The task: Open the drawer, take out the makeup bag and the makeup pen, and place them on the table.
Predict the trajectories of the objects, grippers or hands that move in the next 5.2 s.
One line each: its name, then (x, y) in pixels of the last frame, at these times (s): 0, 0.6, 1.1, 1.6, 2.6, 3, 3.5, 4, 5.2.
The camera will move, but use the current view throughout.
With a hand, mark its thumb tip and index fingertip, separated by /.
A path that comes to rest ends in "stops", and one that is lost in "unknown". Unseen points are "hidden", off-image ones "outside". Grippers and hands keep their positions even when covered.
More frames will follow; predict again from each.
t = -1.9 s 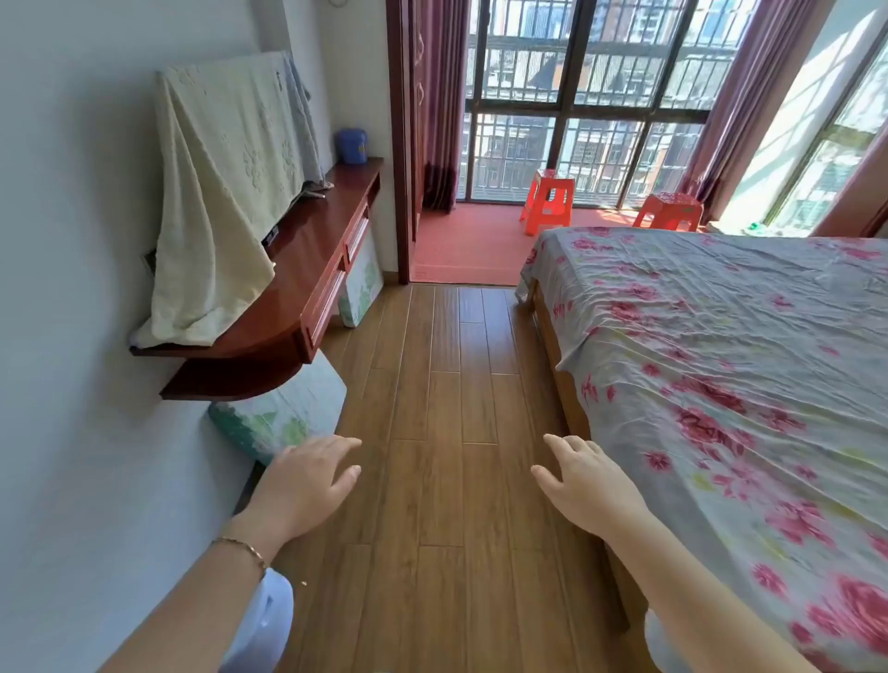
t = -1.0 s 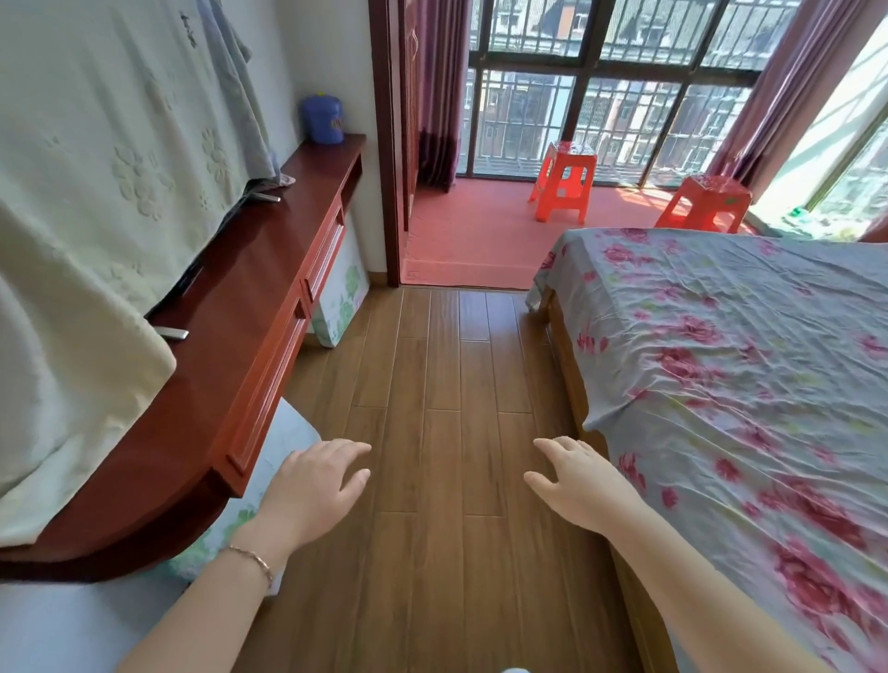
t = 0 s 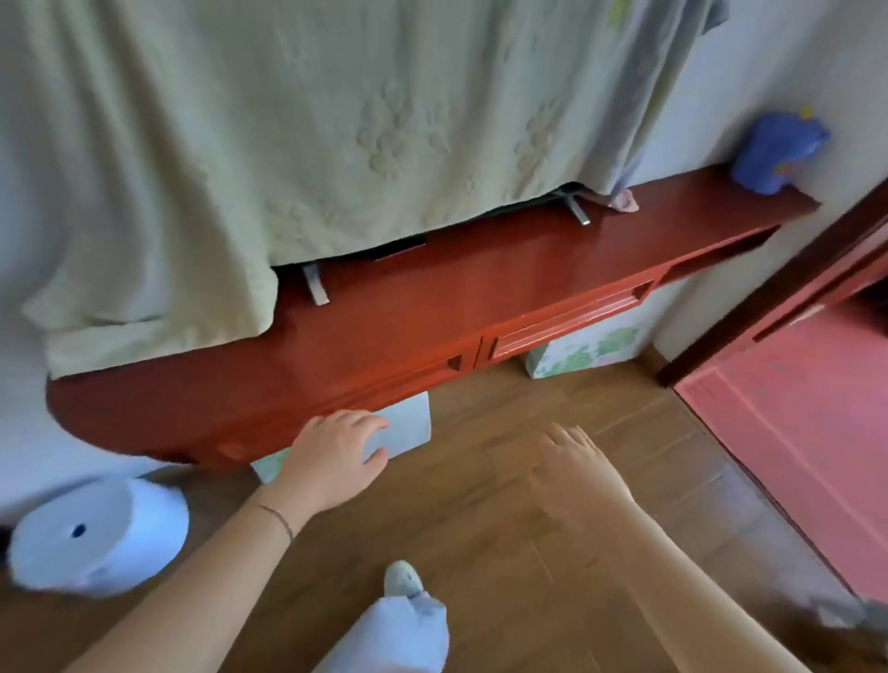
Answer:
red-fronted wooden drawer: (364, 402) (364, 402) (364, 402) (356, 412) (377, 459) (375, 451) stops
cream makeup bag: hidden hidden hidden hidden (341, 457) (341, 457) (341, 457) (344, 459) (379, 312)
left hand: (390, 439)/(395, 411) (322, 413)/(318, 393) (301, 455)/(311, 449) (285, 446)/(301, 428) (333, 572)/(336, 549) (401, 553)/(408, 568) (307, 458)/(314, 458) (319, 461)/(322, 452) (351, 323)/(360, 308)
right hand: (526, 461)/(523, 433) (429, 372)/(417, 344) (437, 396)/(428, 400) (441, 396)/(436, 378) (490, 491)/(499, 476) (484, 531)/(469, 533) (357, 437)/(361, 427) (365, 455)/(363, 452) (406, 312)/(399, 305)

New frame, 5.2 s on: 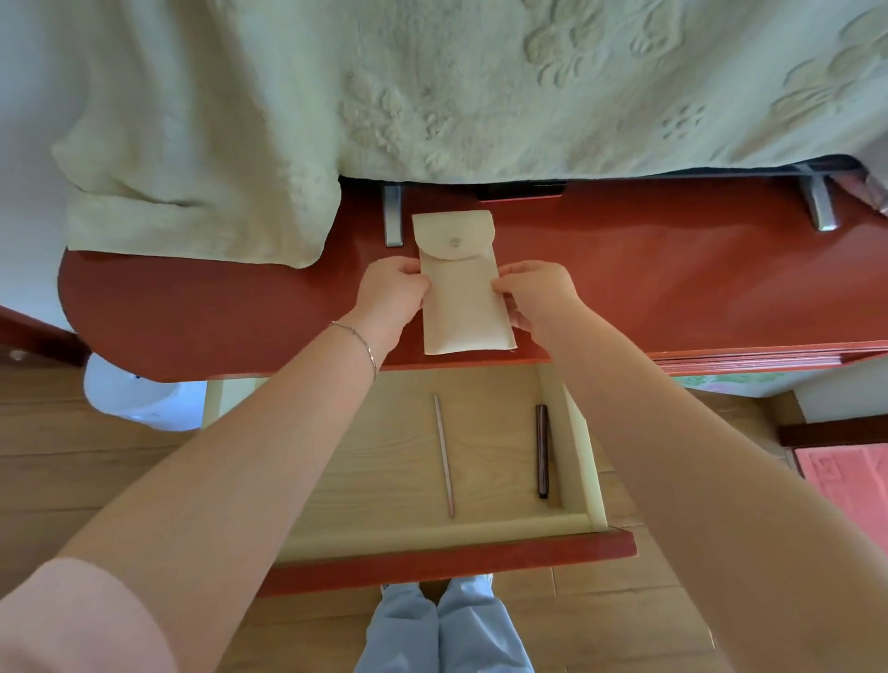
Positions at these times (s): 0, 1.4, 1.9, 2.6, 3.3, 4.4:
red-fronted wooden drawer: (416, 479) (416, 479) (416, 479) (416, 479) (416, 479) (399, 473)
thin pale makeup pen: (444, 455) (445, 455) (489, 448) (549, 293) (534, 301) (536, 300)
dark brown makeup pen: (542, 451) (529, 411) (533, 439) (589, 297) (565, 297) (568, 303)
left hand: (420, 286)/(438, 271) (447, 439)/(435, 449) (490, 441)/(480, 448) (542, 281)/(527, 292) (529, 285)/(516, 295) (407, 582)/(412, 458)
right hand: (499, 292)/(493, 278) (535, 439)/(531, 406) (547, 431)/(531, 417) (593, 288)/(597, 278) (569, 291)/(574, 273) (450, 580)/(435, 459)

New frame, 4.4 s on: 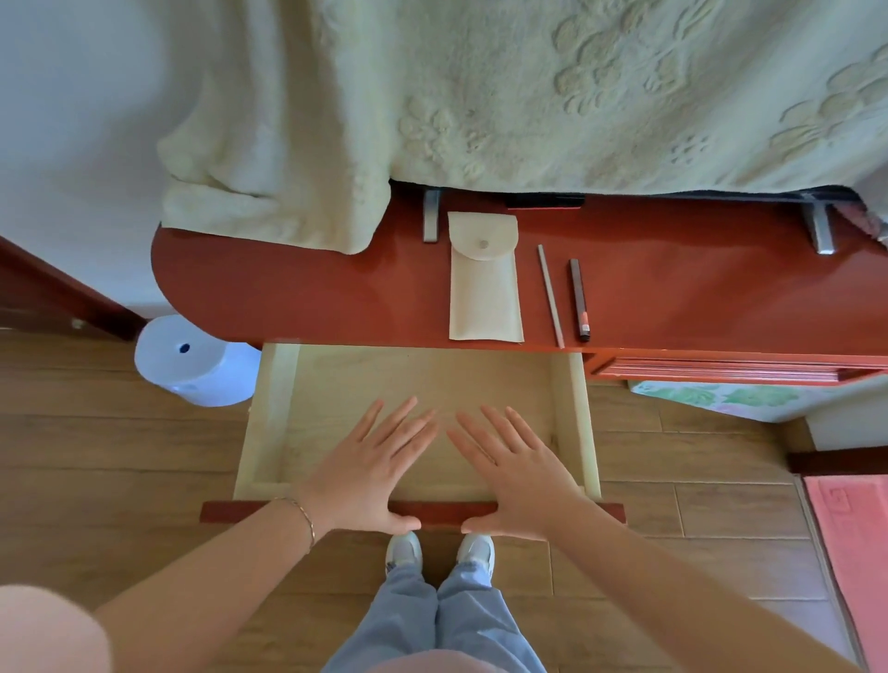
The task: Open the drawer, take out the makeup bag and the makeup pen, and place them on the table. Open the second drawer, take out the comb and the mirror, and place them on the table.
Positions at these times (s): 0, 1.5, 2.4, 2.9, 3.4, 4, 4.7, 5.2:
red-fronted wooden drawer: (420, 437) (429, 367) (392, 363) stops
red-fronted wooden drawer: (728, 370) (728, 370) (728, 370) (728, 370) (728, 370) (693, 375) (712, 408) (711, 437)
left hand: (422, 525)/(433, 422) (399, 346)/(419, 308) (593, 433)/(579, 394) (710, 392)/(680, 352) (732, 411)/(737, 365) (618, 383)/(615, 380) (628, 468)/(625, 463) (650, 528)/(652, 511)
right hand: (459, 527)/(453, 426) (473, 344)/(466, 301) (697, 512)/(742, 470) (837, 411)/(841, 369) (874, 398)/(845, 358) (767, 382)/(778, 379) (802, 478)/(809, 467) (818, 535)/(816, 530)

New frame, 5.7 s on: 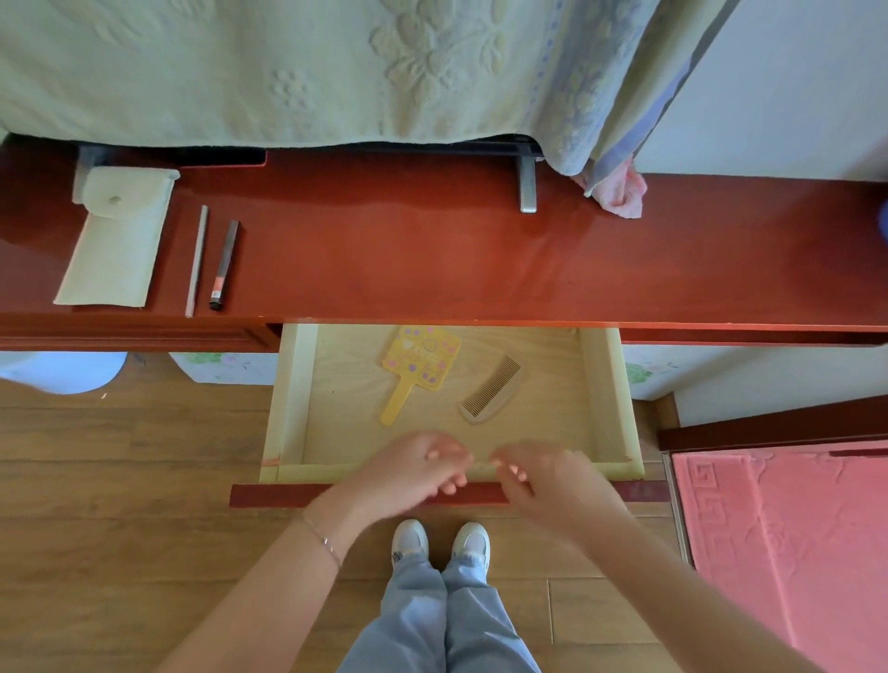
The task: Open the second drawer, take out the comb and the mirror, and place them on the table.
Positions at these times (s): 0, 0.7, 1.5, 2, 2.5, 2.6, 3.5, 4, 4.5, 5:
yellow hand mirror: (418, 364) (419, 361) (429, 366) (436, 373) (440, 381) (434, 383) (305, 220) (320, 225) stops
beige comb: (491, 390) (490, 393) (491, 401) (492, 406) (494, 387) (490, 364) (377, 248) (379, 251) (372, 245) (372, 245)
left hand: (472, 452)/(477, 461) (395, 397)/(379, 392) (408, 410)/(390, 391) (410, 412)/(397, 395) (395, 412)/(398, 421) (388, 415)/(390, 422) (294, 264)/(299, 277) (307, 264)/(296, 266) (379, 339)/(370, 315) (419, 514)/(428, 409)
right hand: (499, 458)/(483, 452) (496, 373)/(537, 367) (498, 379)/(508, 380) (497, 383)/(503, 383) (493, 361)/(476, 360) (490, 338)/(472, 344) (389, 217)/(389, 215) (387, 218)/(397, 214) (414, 304)/(425, 271) (461, 498)/(472, 397)

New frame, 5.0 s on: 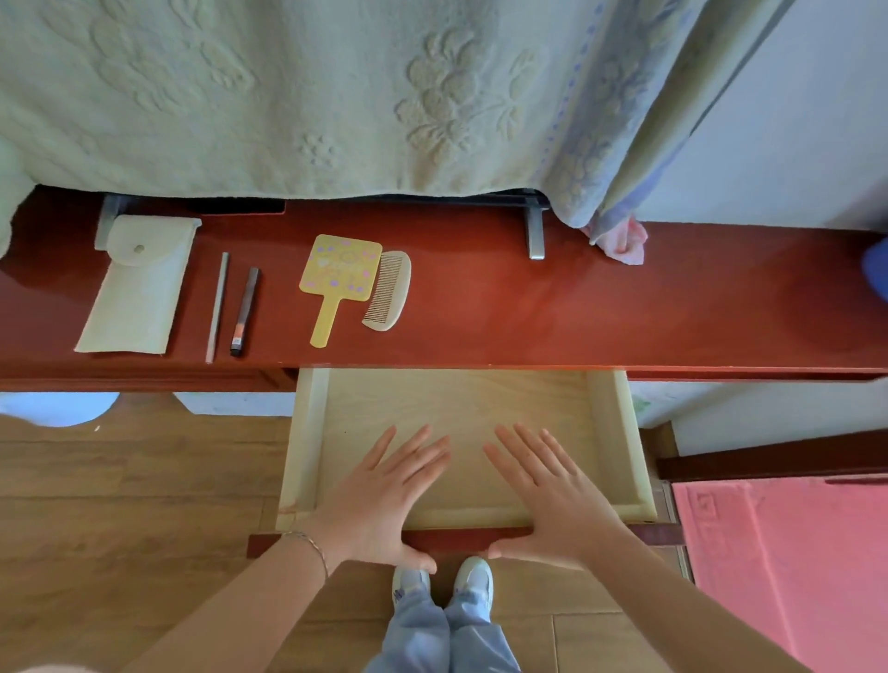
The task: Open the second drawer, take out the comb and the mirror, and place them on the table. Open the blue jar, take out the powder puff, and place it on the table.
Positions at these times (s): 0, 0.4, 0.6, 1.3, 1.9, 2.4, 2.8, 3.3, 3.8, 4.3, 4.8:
red-fronted wooden drawer: (465, 458) (463, 435) (462, 411) (464, 388) (429, 387) (429, 387) hidden hidden hidden hidden hidden
left hand: (438, 562)/(444, 453) (434, 509)/(430, 415) (425, 453)/(423, 373) (403, 370)/(436, 346) (594, 374)/(592, 346) (865, 416)/(801, 399) outside outside outside outside outside
right hand: (480, 545)/(487, 441) (497, 505)/(511, 405) (497, 450)/(517, 361) (504, 372)/(507, 349) (698, 435)/(723, 402) outside outside outside outside outside outside

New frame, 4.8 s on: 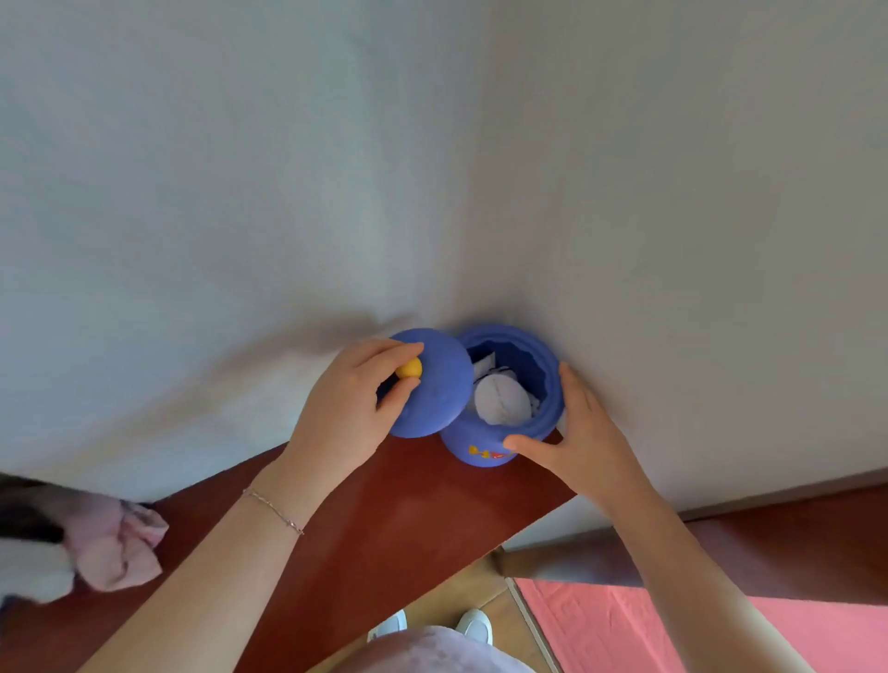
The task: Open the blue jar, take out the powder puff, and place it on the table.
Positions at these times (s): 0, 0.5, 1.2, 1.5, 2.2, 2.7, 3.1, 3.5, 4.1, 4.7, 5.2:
blue jar lid with yellow knob: (420, 382) (304, 503) (320, 514) (320, 514) (320, 514) (320, 514) (320, 514) (320, 514) (320, 514) (314, 514) (343, 471)
round white powder puff: (502, 400) (502, 400) (502, 400) (502, 400) (516, 402) (513, 380) (398, 391) (238, 515) (209, 562) stops
left hand: (411, 374)/(416, 348) (300, 501)/(313, 480) (370, 459)/(371, 430) (501, 376)/(507, 352) (497, 381)/(495, 364) (506, 359)/(503, 332) (369, 384)/(370, 361) (209, 519)/(213, 500) (179, 565)/(190, 544) (320, 515)/(329, 488) (336, 468)/(347, 455)
right hand: (505, 437)/(556, 354) (503, 445)/(547, 364) (503, 439)/(555, 359) (500, 436)/(557, 357) (503, 435)/(563, 357) (503, 435)/(557, 354) (507, 442)/(552, 362) (503, 443)/(535, 364) (504, 447)/(530, 374) (507, 441)/(532, 365) (506, 438)/(553, 359)

